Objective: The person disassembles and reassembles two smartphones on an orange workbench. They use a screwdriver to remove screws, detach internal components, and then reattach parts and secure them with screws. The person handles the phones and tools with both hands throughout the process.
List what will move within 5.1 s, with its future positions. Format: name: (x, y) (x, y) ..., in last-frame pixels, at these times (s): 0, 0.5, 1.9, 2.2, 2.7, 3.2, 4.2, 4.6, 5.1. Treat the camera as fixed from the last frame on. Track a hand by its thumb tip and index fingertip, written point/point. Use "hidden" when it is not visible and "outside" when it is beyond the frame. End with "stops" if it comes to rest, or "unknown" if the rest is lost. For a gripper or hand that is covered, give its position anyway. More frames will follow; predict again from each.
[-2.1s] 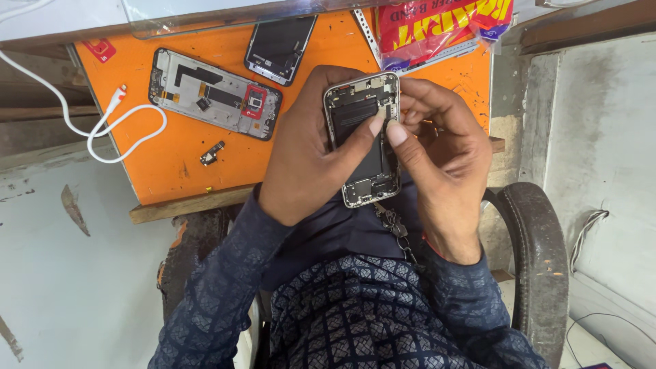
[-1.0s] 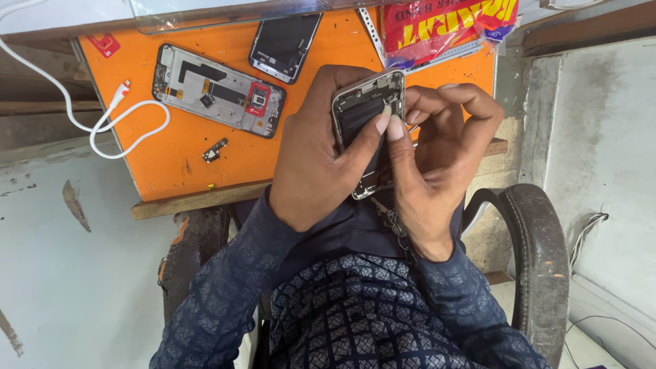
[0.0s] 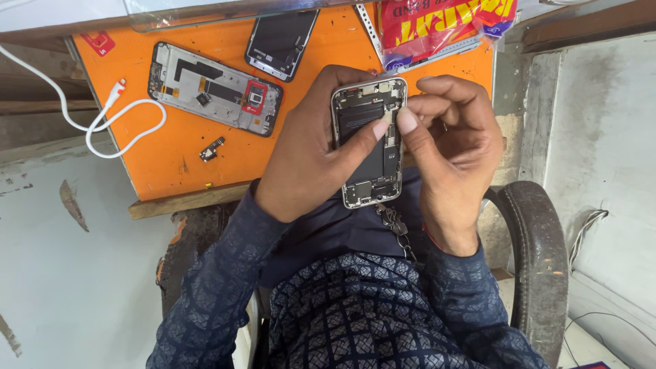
open silver phone chassis with black battery: (369, 142) (370, 138) (336, 102) (335, 107) (328, 113) (331, 113) (328, 117) stops
left hand: (383, 125)/(371, 85) (384, 128)/(371, 88) (320, 91)/(300, 76) (307, 98)/(296, 101) (306, 104)/(291, 103) (320, 122)/(335, 86) (297, 107)/(306, 70) (171, 93)/(167, 86) (206, 110)/(187, 101)
right hand: (405, 115)/(427, 93) (402, 124)/(426, 95) (358, 79)/(371, 52) (354, 82)/(354, 55) (346, 88)/(346, 63) (351, 90)/(356, 66) (385, 94)/(385, 91) (380, 99)/(380, 99) (382, 99)/(383, 97)

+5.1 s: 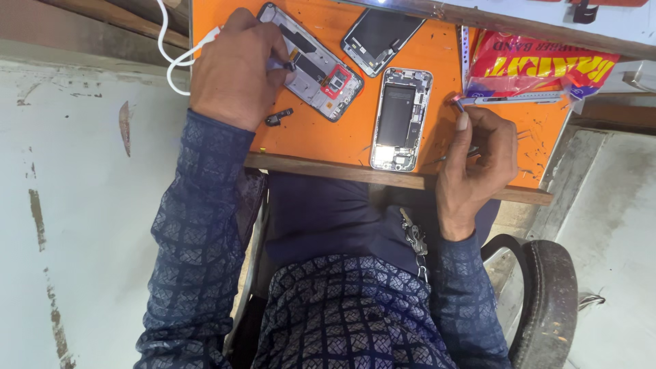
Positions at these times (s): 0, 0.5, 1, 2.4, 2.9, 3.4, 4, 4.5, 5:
small black phone component with flex connector: (288, 67) (293, 71) (388, 75) (424, 77) (421, 75) (422, 74) (421, 75) (417, 79) (416, 82)
left hand: (289, 76)/(276, 62) (292, 76)/(280, 65) (381, 81)/(381, 69) (409, 78)/(415, 65) (413, 77)/(410, 73) (420, 74)/(411, 70) (420, 75)/(412, 71) (412, 78)/(417, 69) (410, 78)/(414, 73)
right hand: (467, 118)/(467, 117) (466, 115)/(468, 113) (467, 120)/(470, 115) (439, 82)/(446, 75) (433, 81)/(438, 74) (430, 84)/(437, 78) (432, 84)/(438, 74) (456, 83)/(453, 72) (446, 114)/(448, 95)

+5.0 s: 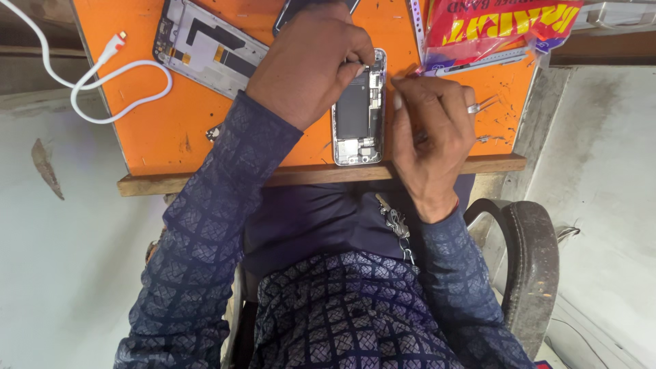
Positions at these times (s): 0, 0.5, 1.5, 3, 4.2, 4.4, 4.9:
left hand: (359, 65)/(362, 59) (358, 66)/(362, 57) (375, 56)/(367, 52) (375, 49)/(365, 48) (367, 58)/(360, 52) stops
right hand: (403, 101)/(401, 81) (400, 112)/(395, 83) (396, 113)/(387, 72) (391, 107)/(385, 75) (394, 101)/(381, 70) (394, 103)/(382, 70) (395, 104)/(382, 65)

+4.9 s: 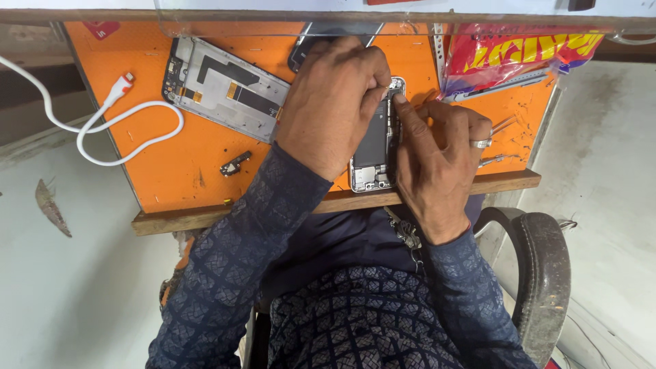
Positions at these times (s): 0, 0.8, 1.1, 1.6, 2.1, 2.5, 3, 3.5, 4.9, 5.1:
right hand: (412, 132)/(400, 96) (407, 139)/(402, 96) (406, 138)/(400, 99) (404, 137)/(398, 95) (404, 136)/(398, 97) (403, 137)/(399, 96) (406, 139)/(401, 95) (408, 125)/(401, 95) (439, 139)/(434, 110) (463, 125)/(471, 95)

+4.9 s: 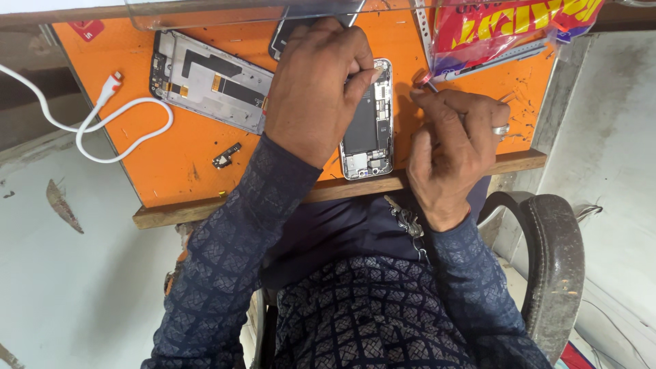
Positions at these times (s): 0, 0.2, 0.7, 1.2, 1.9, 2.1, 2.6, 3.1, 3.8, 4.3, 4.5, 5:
silver screwdriver with red cap: (432, 88) (432, 88) (432, 88) (432, 88) (432, 88) (432, 88) (432, 88) (432, 88) (461, 126) (482, 139) (475, 141) (485, 139)
left hand: (373, 70)/(358, 67) (375, 70)/(360, 71) (396, 125)/(384, 120) (386, 207)/(376, 198) (380, 191)/(374, 182) (379, 189)/(373, 181) (378, 191)/(371, 185) (362, 188)/(366, 173) (271, 129)/(255, 105) (275, 128)/(262, 107) (294, 135)/(284, 116) (306, 136)/(300, 117)
right hand: (429, 125)/(420, 94) (451, 109)/(456, 76) (505, 121)/(503, 118) (438, 161)/(443, 157) (427, 169)/(432, 160) (427, 164)/(434, 163) (432, 166)/(438, 164) (437, 136)/(452, 119) (462, 130)/(469, 128) (465, 136)/(540, 113) (459, 138)/(526, 109) (467, 134)/(538, 116)

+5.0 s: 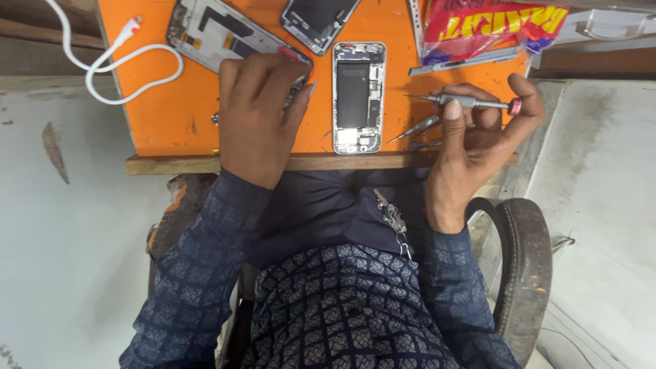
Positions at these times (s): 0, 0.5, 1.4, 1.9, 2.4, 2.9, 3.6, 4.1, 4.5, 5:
silver screwdriver with red cap: (464, 101) (450, 108) (451, 115) (441, 106) (398, 85) stops
silver screwdriver with blue cap: (432, 144) (432, 144) (432, 144) (428, 135) (484, 43) (421, 24) (424, 22) (422, 30) (457, 27) (439, 31)
left hand: (306, 92)/(303, 68) (306, 95)/(303, 79) (352, 63)/(355, 43) (354, 60)/(361, 33) (353, 62)/(361, 35) (352, 63)/(360, 35) (360, 60)/(359, 30) (368, 64)/(365, 37) (360, 67)/(354, 43) (326, 94)/(318, 70)
right hand: (449, 101)/(510, 87) (457, 116)/(454, 103) (459, 143)/(448, 133) (444, 140)/(435, 125) (467, 49)/(523, 29) (399, 35)/outside (397, 34)/outside (398, 42)/(469, 3) (432, 34)/(519, 10) (411, 40)/(483, 8)

